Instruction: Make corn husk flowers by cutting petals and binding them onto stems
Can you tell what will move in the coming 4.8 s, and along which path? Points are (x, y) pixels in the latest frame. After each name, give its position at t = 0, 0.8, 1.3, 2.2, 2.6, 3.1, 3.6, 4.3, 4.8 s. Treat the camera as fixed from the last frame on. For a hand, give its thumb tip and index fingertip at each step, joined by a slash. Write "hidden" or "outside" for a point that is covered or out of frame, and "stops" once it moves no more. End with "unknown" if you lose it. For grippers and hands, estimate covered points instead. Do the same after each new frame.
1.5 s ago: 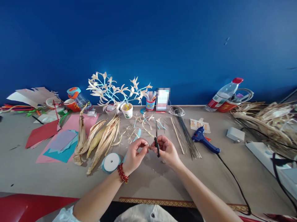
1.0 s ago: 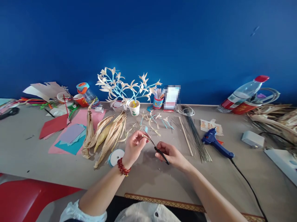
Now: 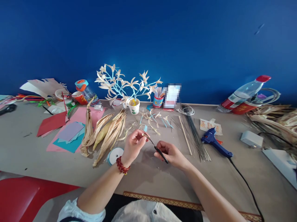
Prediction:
black-handled scissors: (155, 147) (157, 147) (159, 145) (170, 145) (168, 147) (167, 148) (165, 148) (166, 148) (183, 132)
small corn husk petal: (144, 135) (144, 134) (143, 133) (158, 139) (157, 137) (157, 137) (156, 137) (156, 136) (148, 128)
left hand: (146, 136)/(146, 139) (147, 136)/(146, 139) (145, 134)/(146, 137) (159, 138)/(158, 140) (161, 141)/(157, 142) (160, 142)/(156, 140) (161, 141)/(157, 142) (160, 142)/(157, 142) (149, 132)/(148, 134)
right hand: (152, 156)/(161, 153) (154, 156)/(163, 154) (154, 150)/(162, 151) (165, 153)/(171, 151) (166, 156)/(170, 153) (164, 156)/(169, 154) (162, 157)/(170, 153) (163, 158)/(169, 154) (177, 136)/(179, 143)

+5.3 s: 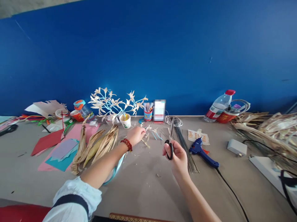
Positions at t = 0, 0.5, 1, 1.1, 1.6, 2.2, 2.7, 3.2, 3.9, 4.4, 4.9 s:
black-handled scissors: (170, 141) (171, 141) (149, 158) (146, 159) (140, 165) (157, 164) (163, 167) (167, 170) stops
long corn husk strip: hidden hidden hidden hidden hidden hidden hidden hidden (109, 141) (127, 157) (143, 162)
left hand: (145, 134)/(146, 136) (146, 138)/(147, 140) (146, 150)/(147, 149) (145, 150)/(144, 152) (138, 156)/(137, 159) (121, 149)/(117, 158) (130, 157)/(131, 160) (109, 153)/(112, 154) (110, 151)/(110, 153) (122, 165)/(123, 167) (137, 163)/(141, 172)
right hand: (165, 143)/(167, 150) (165, 143)/(168, 150) (152, 158)/(145, 164) (150, 161)/(144, 167) (149, 166)/(140, 172) (159, 170)/(166, 168) (171, 175)/(173, 173) (139, 174)/(141, 175) (136, 170)/(140, 176) (133, 169)/(131, 164) (141, 163)/(143, 164)

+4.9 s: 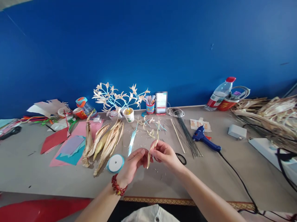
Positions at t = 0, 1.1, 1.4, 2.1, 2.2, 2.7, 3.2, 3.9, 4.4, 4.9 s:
black-handled scissors: (179, 157) (179, 157) (179, 157) (172, 155) (173, 156) (161, 154) (150, 158) (150, 156) (154, 153) (153, 154)
long corn husk strip: (152, 150) (154, 152) (153, 151) (151, 146) (151, 144) (134, 134) (127, 135) (132, 137) (134, 137) (135, 137)
left hand: (147, 151)/(151, 159) (152, 160)/(149, 163) (151, 160)/(149, 164) (150, 148)/(148, 153) (151, 146)/(150, 150) (141, 137)/(140, 142) (135, 136)/(135, 141) (139, 139)/(140, 142) (141, 139)/(141, 142) (142, 139)/(142, 142)
right hand: (150, 150)/(152, 152) (156, 142)/(159, 152) (155, 141)/(159, 151) (178, 159)/(181, 160) (181, 162)/(182, 162) (164, 160)/(165, 160) (149, 165)/(156, 165) (148, 161)/(156, 165) (153, 158)/(160, 161) (152, 160)/(158, 160)

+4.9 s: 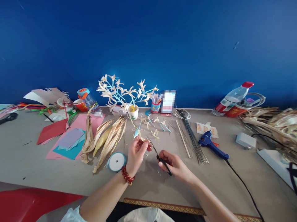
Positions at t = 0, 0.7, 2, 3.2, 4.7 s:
black-handled scissors: (159, 157) (160, 157) (174, 152) (158, 158) (160, 159)
long corn husk strip: (140, 137) (141, 137) (149, 146) (141, 168) (133, 170)
left hand: (148, 141)/(147, 144) (149, 141)/(147, 145) (158, 151)/(158, 154) (153, 146)/(152, 150) (153, 147)/(152, 152)
right hand: (157, 163)/(163, 164) (160, 163)/(164, 165) (164, 159)/(168, 153) (157, 166)/(161, 165) (158, 167)/(165, 166)

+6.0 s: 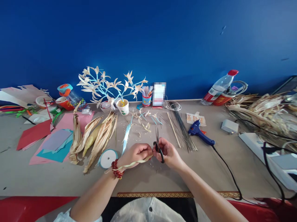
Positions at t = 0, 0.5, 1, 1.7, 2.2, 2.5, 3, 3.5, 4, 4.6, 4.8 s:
black-handled scissors: (158, 144) (162, 144) (151, 150) (149, 151) (149, 151) (149, 150) (149, 151) stops
long corn husk strip: (132, 165) (149, 138) (143, 128) (140, 127) (140, 128) (140, 127) stops
left hand: (152, 150)/(152, 157) (153, 146)/(151, 149) (143, 140)/(143, 142) (141, 138)/(141, 140) (141, 138)/(141, 140) (141, 138)/(141, 139) (140, 138)/(141, 139) (140, 138)/(141, 140) stops
right hand: (152, 154)/(158, 148) (153, 150)/(160, 147) (149, 155)/(153, 155) (146, 157)/(152, 156) (146, 157)/(152, 157) (146, 157)/(152, 157) (147, 158)/(153, 157) stops

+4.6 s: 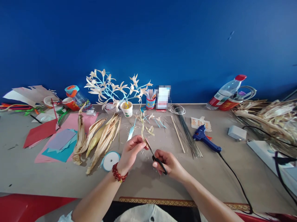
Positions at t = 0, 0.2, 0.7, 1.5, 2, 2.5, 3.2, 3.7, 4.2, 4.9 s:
black-handled scissors: (154, 157) (154, 157) (154, 156) (155, 156) (155, 156) (155, 156) (156, 156) (158, 157) (160, 149) (160, 140)
long corn husk strip: (142, 129) (142, 130) (147, 129) (147, 129) (148, 130) stops
small corn husk petal: hidden hidden hidden hidden hidden hidden hidden hidden (142, 154) (148, 145)
left hand: (145, 143)/(146, 145) (145, 143)/(146, 145) (147, 146)/(147, 149) (147, 146)/(145, 149) (146, 146)/(145, 149) (147, 148)/(147, 151) (148, 148)/(148, 151) (144, 151)/(140, 152) (144, 156)/(139, 157) (150, 147)/(150, 150)
right hand: (152, 163)/(159, 162) (152, 164)/(159, 163) (152, 164)/(159, 162) (152, 163)/(160, 162) (152, 164)/(161, 162) (152, 165)/(160, 162) (152, 165)/(162, 162) (152, 166)/(166, 163) (153, 165)/(159, 156) (150, 147)/(157, 143)

